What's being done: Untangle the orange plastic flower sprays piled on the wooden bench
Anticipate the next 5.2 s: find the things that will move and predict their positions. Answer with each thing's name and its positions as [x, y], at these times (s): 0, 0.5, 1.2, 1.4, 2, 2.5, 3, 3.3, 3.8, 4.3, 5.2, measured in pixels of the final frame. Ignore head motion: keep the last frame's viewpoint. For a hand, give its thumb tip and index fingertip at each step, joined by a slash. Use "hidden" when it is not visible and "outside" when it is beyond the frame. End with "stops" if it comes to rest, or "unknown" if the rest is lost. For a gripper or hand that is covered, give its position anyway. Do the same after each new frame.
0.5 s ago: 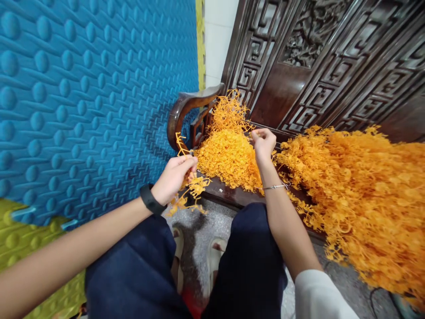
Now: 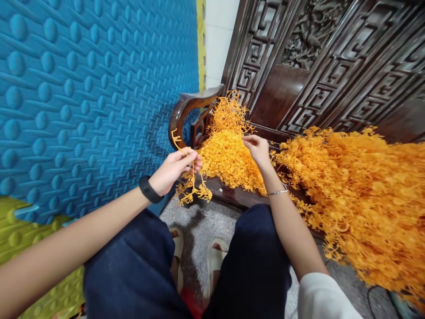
orange plastic flower spray: [191, 176] [187, 177] [193, 163] [198, 156] [194, 181] [195, 177] [194, 180] [193, 183] [188, 178] [190, 177] [197, 178]
left hand: [202, 153]/[200, 161] [209, 159]/[200, 161] [215, 150]/[208, 156] [215, 144]/[209, 150] [207, 166]/[206, 168] [205, 161]/[206, 160] [208, 164]/[202, 166] [208, 159]/[205, 167] [199, 158]/[195, 165] [202, 155]/[199, 160] [213, 163]/[208, 168]
right hand: [245, 144]/[242, 141] [201, 165]/[205, 161] [210, 140]/[216, 144] [211, 131]/[214, 134] [246, 151]/[250, 150] [207, 175]/[205, 168] [206, 166]/[206, 163] [204, 159]/[206, 160] [254, 149]/[259, 146] [248, 145]/[250, 143] [214, 157]/[220, 156]

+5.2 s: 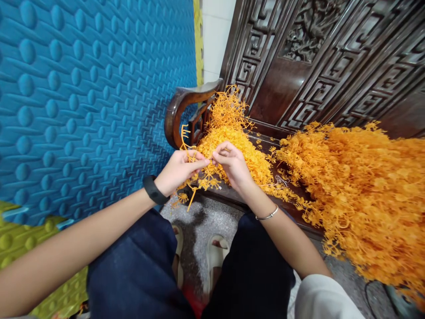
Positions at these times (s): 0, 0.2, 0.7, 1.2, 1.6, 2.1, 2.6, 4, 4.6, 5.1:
orange plastic flower spray: [195, 175] [196, 172] [204, 179] [191, 173] [189, 172] [189, 175] [192, 171] [192, 172] [187, 175] [188, 172]
left hand: [212, 160]/[206, 166] [214, 157]/[207, 162] [216, 164]/[210, 168] [203, 153]/[205, 156] [200, 149]/[200, 152] [210, 162]/[205, 170] [209, 161]/[206, 167] [191, 147]/[195, 145] [210, 165]/[201, 170] [209, 159]/[204, 172]
right hand: [213, 154]/[219, 153] [216, 150]/[222, 150] [262, 128]/[266, 126] [246, 144]/[246, 144] [218, 162]/[215, 159] [210, 154]/[216, 154] [237, 135]/[237, 135] [206, 176]/[202, 164] [205, 159]/[209, 159] [216, 143]/[222, 144]

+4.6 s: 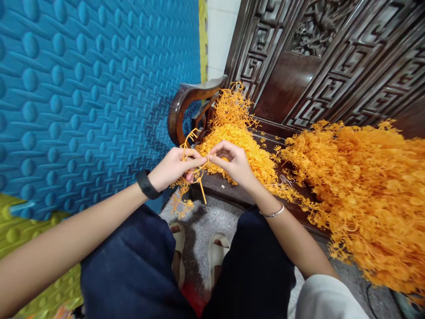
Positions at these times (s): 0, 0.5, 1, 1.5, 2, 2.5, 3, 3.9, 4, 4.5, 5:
orange plastic flower spray: [189, 174] [191, 170] [186, 174] [189, 174] [188, 169] [188, 167] [186, 166] [173, 169] [172, 171] [178, 167] [180, 167]
left hand: [213, 164]/[203, 169] [212, 157]/[207, 170] [205, 156]/[202, 171] [195, 142]/[205, 153] [194, 149]/[198, 143] [198, 146]/[197, 140] [198, 143]/[198, 143] [173, 150]/[174, 150] [174, 149]/[177, 150] [177, 139]/[187, 138] [173, 129]/[184, 133]
right hand: [209, 157]/[212, 157] [219, 141]/[225, 142] [259, 129]/[265, 128] [247, 144]/[242, 142] [209, 150]/[209, 152] [207, 158]/[200, 156] [206, 150]/[206, 156] [257, 136]/[258, 139] [249, 141]/[251, 143] [226, 145]/[223, 153] [203, 155]/[190, 158]

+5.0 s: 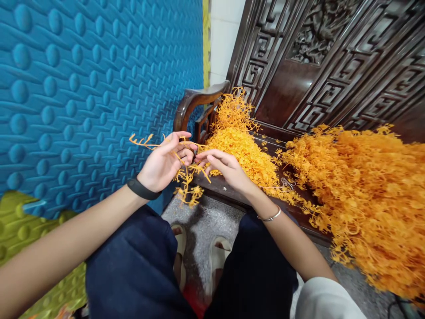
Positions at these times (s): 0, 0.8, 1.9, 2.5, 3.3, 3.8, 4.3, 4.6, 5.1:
orange plastic flower spray: [185, 168] [183, 175] [200, 168] [181, 157] [199, 147] [214, 144] [215, 184] [219, 188] [205, 196]
left hand: [180, 132]/[190, 136] [192, 136]/[197, 141] [205, 166]/[199, 158] [188, 165]/[183, 156] [200, 157]/[209, 146] [204, 163]/[210, 138] [212, 169]/[212, 154] [217, 183]/[214, 183] [209, 174]/[197, 185]
right hand: [208, 157]/[195, 159] [198, 187]/[186, 185] [208, 160]/[215, 153] [265, 135]/[275, 126] [264, 129]/[259, 127] [218, 160]/[219, 157] [216, 173]/[218, 172] [213, 171]/[216, 169] [255, 130]/[256, 135]

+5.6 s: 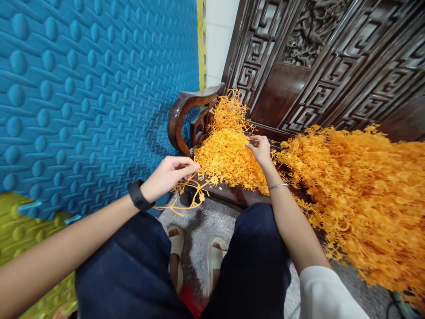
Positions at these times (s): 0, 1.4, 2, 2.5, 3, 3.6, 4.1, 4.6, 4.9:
orange plastic flower spray: [189, 191] [171, 212] [179, 200] [181, 196] [174, 199] [196, 192] [190, 192] [195, 193] [201, 179]
left hand: [204, 168]/[194, 178] [207, 182]/[205, 188] [201, 166]/[199, 166] [207, 162]/[197, 170] [203, 163]/[193, 174] [207, 159]/[199, 161] [207, 160]/[200, 163] [203, 161]/[197, 163] [202, 159]/[196, 158]
right hand: [244, 142]/[250, 139] [243, 141]/[247, 140] [229, 142]/[230, 148] [204, 156]/[211, 155] [253, 133]/[255, 137] [236, 142]/[237, 139] [208, 150]/[212, 154] [245, 140]/[248, 139] [238, 145]/[237, 140]

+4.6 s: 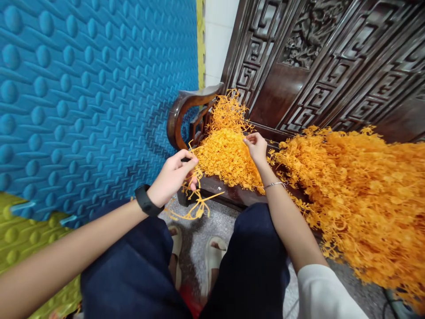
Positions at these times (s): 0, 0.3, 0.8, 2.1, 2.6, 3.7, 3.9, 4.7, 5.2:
orange plastic flower spray: [194, 193] [200, 179] [198, 178] [179, 186] [193, 176] [217, 162] [220, 151] [226, 97] hidden
left hand: [202, 161]/[196, 162] [202, 159]/[196, 158] [204, 156]/[198, 157] [191, 148]/[191, 151] [192, 146]/[196, 139] [198, 149]/[198, 158] [198, 140]/[197, 148] [223, 96]/[221, 98] [240, 97]/[235, 78]
right hand: [244, 140]/[246, 139] [237, 145]/[236, 140] [212, 147]/[210, 153] [244, 138]/[244, 136] [213, 142]/[212, 152] [236, 136]/[230, 136] [245, 139]/[244, 138] [229, 142]/[228, 143] [228, 144]/[227, 143]

